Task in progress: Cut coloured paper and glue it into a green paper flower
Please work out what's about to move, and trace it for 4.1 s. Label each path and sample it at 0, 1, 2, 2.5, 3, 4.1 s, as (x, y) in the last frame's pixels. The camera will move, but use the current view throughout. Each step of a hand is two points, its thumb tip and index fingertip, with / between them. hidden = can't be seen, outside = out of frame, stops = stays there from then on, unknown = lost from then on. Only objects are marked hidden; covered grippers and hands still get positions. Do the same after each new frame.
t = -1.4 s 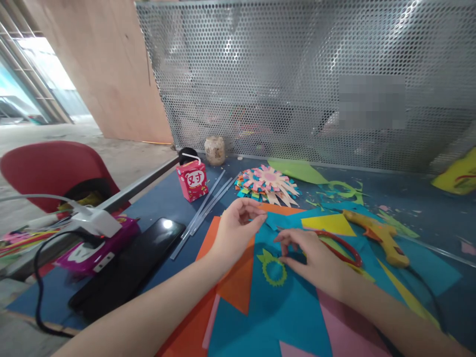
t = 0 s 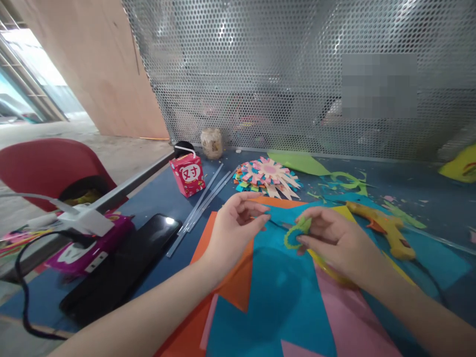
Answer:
green serrated paper cutout with leaves: (297, 234) (296, 235) (300, 232) (298, 252) (295, 257) (293, 261)
small blue paper strip: (275, 220) (281, 232) (292, 241) hidden hidden hidden
left hand: (270, 215)/(261, 199) (278, 227)/(267, 214) (285, 229)/(275, 214) (294, 256)/(291, 237) (293, 265)/(295, 236) (296, 272)/(295, 235)
right hand: (292, 236)/(299, 227) (294, 244)/(299, 233) (295, 238)/(300, 234) (337, 286)/(303, 267) (338, 297)/(300, 283) (330, 292)/(304, 286)

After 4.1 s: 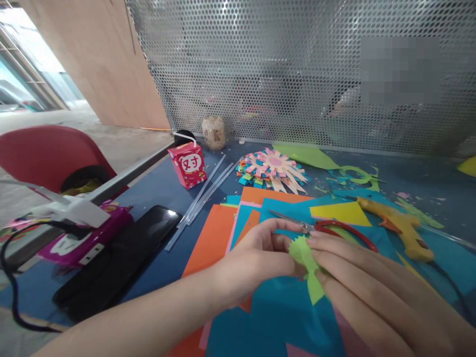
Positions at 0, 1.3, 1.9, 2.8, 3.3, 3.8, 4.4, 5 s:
green serrated paper cutout with leaves: (307, 265) (305, 236) (313, 247) (311, 250) (311, 251) (313, 249) (311, 249) (316, 246)
left hand: (307, 274)/(305, 232) (282, 210)/(288, 205) (309, 245)/(298, 228) (316, 246)/(296, 225) (297, 226)/(285, 213) (289, 219)/(282, 213) (312, 249)/(297, 224) (301, 233)/(293, 223)
right hand: (347, 300)/(315, 289) (304, 237)/(313, 238) (349, 274)/(322, 266) (353, 282)/(316, 267) (356, 287)/(317, 269) (355, 276)/(321, 265) (349, 276)/(317, 262) (351, 273)/(323, 262)

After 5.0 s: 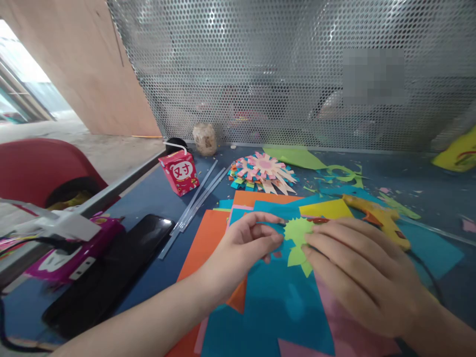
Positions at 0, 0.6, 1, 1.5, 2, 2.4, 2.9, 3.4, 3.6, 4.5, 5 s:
yellow hot glue gun: (379, 215) (379, 215) (379, 215) (376, 211) (392, 173) (334, 185) (329, 201) (328, 202) stops
green serrated paper cutout with leaves: (299, 243) (294, 248) (285, 240) (287, 230) (280, 225) (272, 220) (264, 216) stops
small blue paper strip: hidden hidden (298, 233) (282, 251) (276, 245) (271, 237) (270, 207) stops
left hand: (286, 232)/(280, 223) (283, 228)/(280, 223) (276, 220)/(271, 212) (278, 222)/(269, 211) (271, 217)/(263, 209) (261, 214)/(254, 209) (258, 211)/(248, 207) stops
right hand: (328, 265)/(306, 258) (329, 272)/(301, 262) (340, 202)/(348, 196) (353, 205)/(387, 215) (374, 181)/(383, 192) (326, 205)/(357, 197) (324, 217)/(358, 229) (326, 217)/(361, 234) (326, 218)/(359, 230) (333, 219)/(363, 229) (330, 221)/(355, 230)

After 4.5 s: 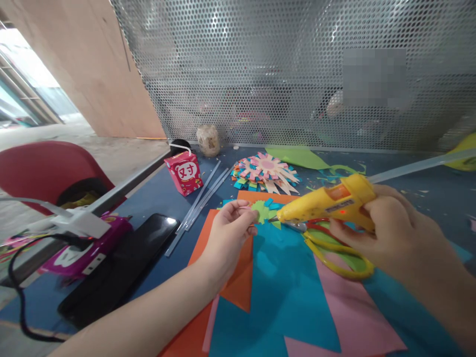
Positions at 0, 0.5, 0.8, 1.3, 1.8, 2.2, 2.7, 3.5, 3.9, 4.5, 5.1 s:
yellow hot glue gun: (332, 202) (331, 203) (331, 204) (331, 205) (329, 207) (320, 211) (365, 183) (360, 196) (382, 205) stops
green serrated paper cutout with leaves: (265, 213) (265, 213) (265, 213) (264, 213) (263, 212) (260, 205) (257, 201) (272, 214) (284, 227) (297, 219) (304, 217)
small blue paper strip: (271, 204) (272, 205) (272, 205) (270, 204) (269, 204) (264, 197) (260, 192) (275, 204) (283, 245) (308, 211) (317, 202)
left hand: (262, 207)/(249, 205) (263, 209)/(251, 206) (262, 208)/(251, 205) (261, 208)/(250, 206) (259, 207)/(249, 205) (254, 202)/(241, 201) (250, 200)/(238, 198) (266, 209)/(252, 208) (279, 219)/(264, 215) (288, 250)/(283, 207) (273, 241)/(286, 228)
right hand: (336, 218)/(366, 227) (333, 220)/(358, 228) (335, 220)/(359, 228) (338, 218)/(357, 227) (338, 219)/(353, 224) (330, 221)/(345, 226) (360, 190)/(378, 193) (366, 196)/(381, 206) (322, 201)/(324, 210) (305, 220)/(319, 232) (314, 214)/(323, 225)

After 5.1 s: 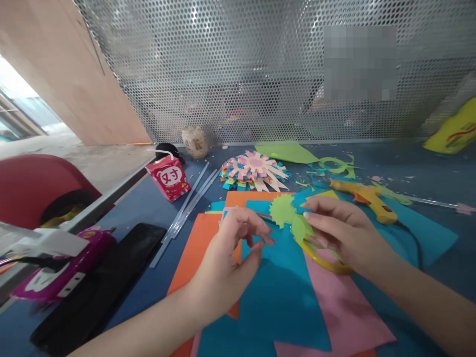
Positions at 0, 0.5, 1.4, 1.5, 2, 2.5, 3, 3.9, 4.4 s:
green serrated paper cutout with leaves: (289, 216) (287, 220) (283, 231) (283, 232) (281, 235) stops
small blue paper strip: (300, 200) (297, 207) (292, 217) (292, 218) (291, 222) stops
left hand: (258, 244)/(268, 231) (270, 254)/(281, 250) (280, 248)/(255, 225) (281, 245)/(257, 218) (285, 251)/(261, 218) (286, 254)/(261, 218) (284, 255)/(259, 220) stops
right hand: (298, 213)/(307, 223) (296, 215)/(308, 230) (293, 230)/(308, 242) (293, 231)/(307, 243) (292, 235)/(309, 250) (291, 234)/(311, 251) (292, 235)/(312, 252) (292, 237)/(311, 253) (294, 238)/(313, 255)

